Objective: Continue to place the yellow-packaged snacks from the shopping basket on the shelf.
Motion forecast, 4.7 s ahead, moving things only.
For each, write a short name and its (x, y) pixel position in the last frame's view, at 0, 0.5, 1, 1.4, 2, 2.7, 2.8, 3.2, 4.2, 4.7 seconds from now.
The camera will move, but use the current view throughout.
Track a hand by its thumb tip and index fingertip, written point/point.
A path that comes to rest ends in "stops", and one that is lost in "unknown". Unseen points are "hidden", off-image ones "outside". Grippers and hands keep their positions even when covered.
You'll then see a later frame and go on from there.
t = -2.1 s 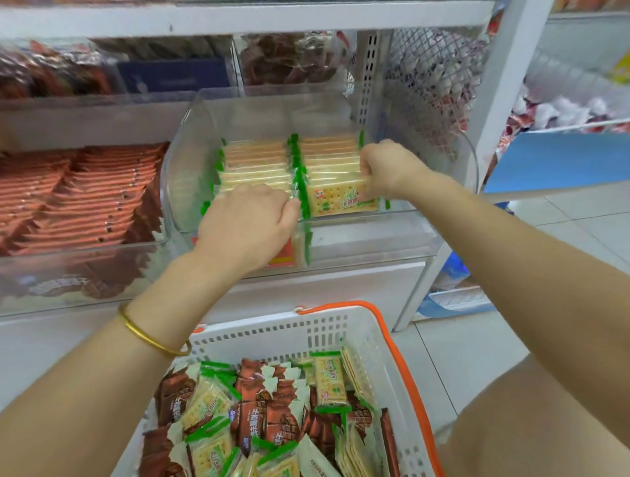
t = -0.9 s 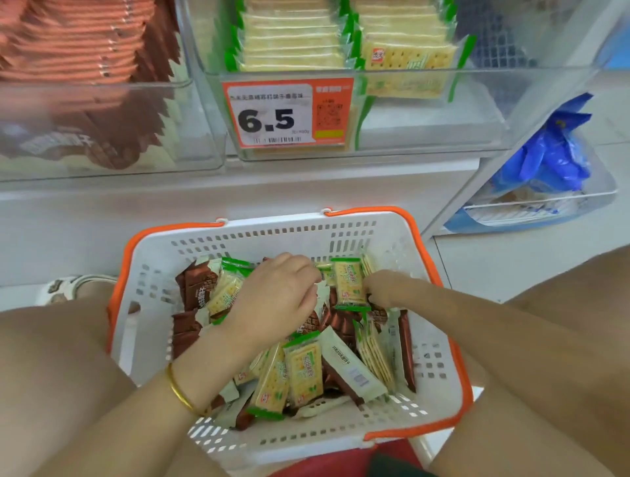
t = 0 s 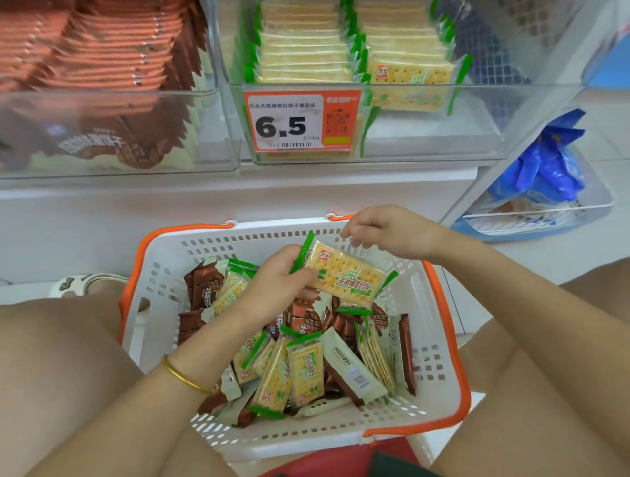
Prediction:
yellow cracker packet with green ends: (343, 272) (490, 47) (416, 83) (416, 85) (417, 91) (417, 91) (417, 91) (417, 91) hidden hidden
yellow cracker packet with green ends: (354, 306) (354, 306) (354, 306) (354, 306) (350, 280) (332, 264) (319, 260) (336, 269) (417, 91) (417, 106)
left hand: (314, 268)/(319, 262) (351, 72)/(354, 55) (384, 68)/(350, 98) (383, 63)/(351, 78) (293, 283)/(298, 275) (346, 271)/(326, 250) (327, 265)/(319, 254) (306, 267)/(316, 255) (358, 115)/(357, 88) (338, 151)/(356, 125)
right hand: (350, 229)/(341, 237) (468, 55)/(455, 60) (404, 90)/(410, 58) (406, 89)/(424, 44) (349, 296)/(338, 284) (334, 232)/(317, 245) (337, 225)/(317, 241) (342, 242)/(328, 234) (414, 82)/(411, 59) (429, 71)/(452, 27)

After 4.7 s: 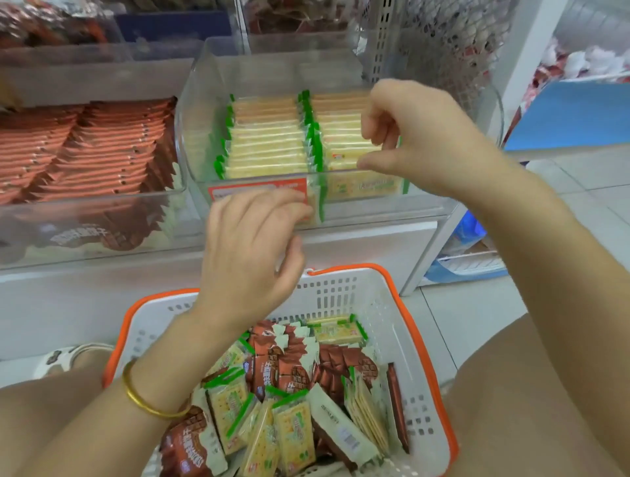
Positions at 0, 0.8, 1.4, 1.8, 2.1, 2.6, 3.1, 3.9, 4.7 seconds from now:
yellow cracker packet with green ends: (364, 411) (364, 411) (369, 417) (369, 402) (332, 353) (312, 326) (382, 116) (370, 186) (370, 186)
yellow cracker packet with green ends: hidden hidden hidden hidden (365, 413) (365, 413) (365, 413) (365, 413) (371, 394)
left hand: (289, 232)/(302, 208) (284, 347)/(293, 342) (284, 355)/(294, 351) (295, 359)/(305, 353) (312, 361)/(310, 326) (320, 313)/(328, 301) (337, 132)/(331, 77) (297, 219)/(317, 210) (304, 353)/(318, 342)
right hand: (358, 163)/(367, 134) (374, 418)/(345, 371) (387, 409)/(359, 370) (366, 380)/(369, 365) (340, 331)/(351, 314) (326, 301)/(313, 272) (398, 130)/(401, 104) (376, 160)/(392, 128) (365, 370)/(365, 361)

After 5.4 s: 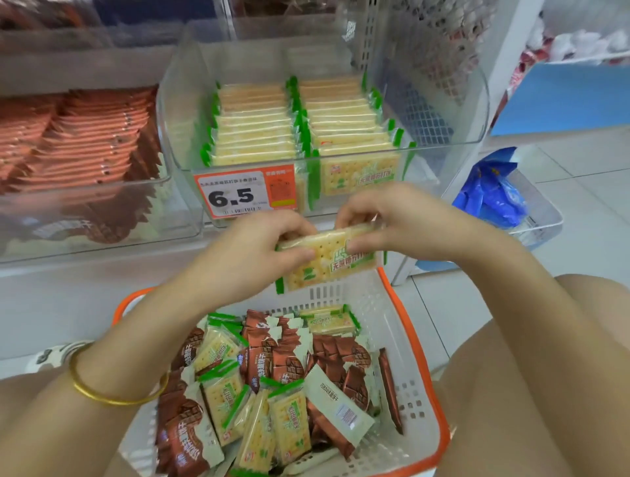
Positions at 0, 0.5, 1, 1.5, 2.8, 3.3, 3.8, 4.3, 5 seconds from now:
yellow cracker packet with green ends: (330, 258) (365, 162) (348, 179) (348, 179) hidden hidden hidden hidden hidden
yellow cracker packet with green ends: (289, 421) (289, 421) (289, 421) (288, 422) (381, 125) (373, 155) (372, 166) (365, 174) (360, 182)
left hand: (317, 243)/(324, 231) (293, 146)/(299, 99) (277, 238)/(293, 216) (267, 328)/(277, 323) (365, 142)/(358, 132) (353, 128)/(365, 146) (349, 143)/(343, 181) (351, 134)/(333, 169) (247, 340)/(252, 340)
right hand: (347, 242)/(338, 224) (376, 145)/(373, 133) (371, 155)/(363, 146) (291, 401)/(287, 380) (392, 130)/(397, 118) (387, 149)/(415, 137) (383, 165)/(418, 144) (380, 165)/(396, 124) (311, 332)/(303, 328)

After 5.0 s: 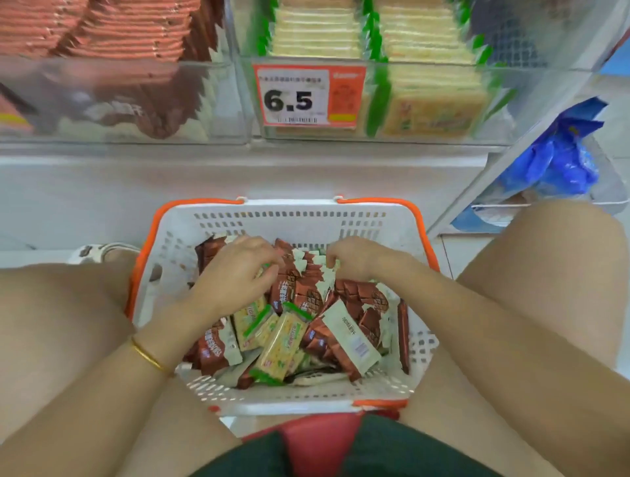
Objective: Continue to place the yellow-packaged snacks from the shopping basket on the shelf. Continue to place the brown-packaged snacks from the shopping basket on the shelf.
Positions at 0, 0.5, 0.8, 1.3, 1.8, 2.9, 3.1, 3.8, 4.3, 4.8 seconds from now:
yellow cracker packet with green ends: (282, 345) (283, 351) (287, 293) (302, 209) outside outside stops
brown and cream chocolate wafer packet: (346, 339) (346, 339) (346, 339) (346, 339) (346, 339) (346, 339) (346, 339) (346, 339) (347, 339) (279, 245)
left hand: (282, 263)/(285, 266) (267, 261)/(275, 261) (270, 275)/(269, 265) (275, 203)/(279, 194) outside (256, 20)/(262, 8) (250, 97)/(267, 84) (252, 240)/(251, 248) (265, 241)/(267, 242) (298, 276)/(282, 220)
right hand: (341, 269)/(332, 264) (285, 331)/(285, 315) (299, 278)/(296, 263) (314, 212)/(316, 173) outside outside outside (327, 313)/(322, 299) (329, 308)/(330, 306) (273, 221)/(278, 219)

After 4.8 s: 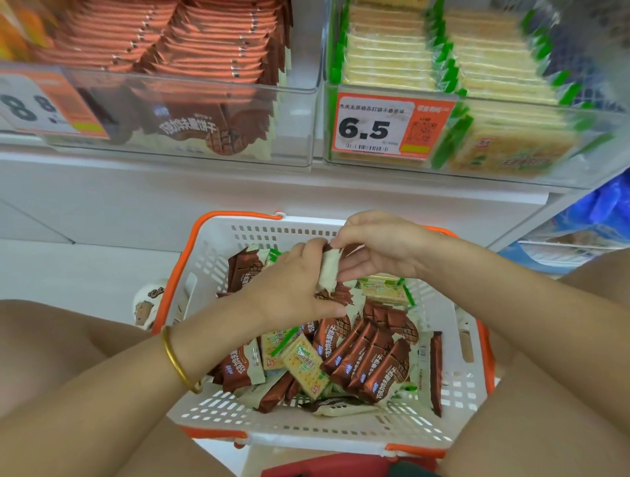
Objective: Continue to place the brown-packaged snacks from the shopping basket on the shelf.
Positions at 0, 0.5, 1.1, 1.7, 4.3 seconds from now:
brown and cream chocolate wafer packet: (330, 269) (319, 245) (249, 58) outside hidden
left hand: (348, 304)/(332, 242) (324, 254)/(335, 232) (180, 45)/(194, 78) (143, 15)/(158, 47) (303, 259)/(302, 266)
right hand: (327, 244)/(334, 242) (334, 211)/(323, 239) (235, 33)/(237, 25) outside (351, 344)/(356, 340)

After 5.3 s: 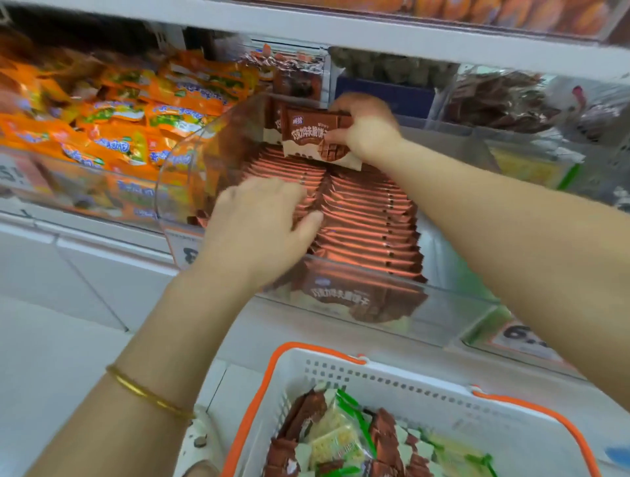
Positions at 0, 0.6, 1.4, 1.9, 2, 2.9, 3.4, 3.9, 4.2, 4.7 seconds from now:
brown and cream chocolate wafer packet: (320, 137) (291, 127) (291, 132) (291, 132) (291, 132) (291, 132) hidden hidden hidden hidden
brown and cream chocolate wafer packet: outside outside outside outside outside (448, 210) (295, 128) (291, 131) (294, 129) hidden
left hand: (319, 203)/(300, 199) (322, 212)/(311, 197) (464, 456)/(443, 442) outside outside (349, 184)/(335, 155) (325, 213)/(307, 198) (323, 209)/(311, 196) (323, 209)/(315, 207) (416, 469)/(406, 451)
right hand: (324, 134)/(327, 109) (301, 129)/(317, 83) (476, 459)/(474, 454) outside outside (418, 206)/(438, 191) (297, 121)/(304, 95) (301, 136)/(322, 80) (322, 121)/(334, 93) outside/(427, 469)

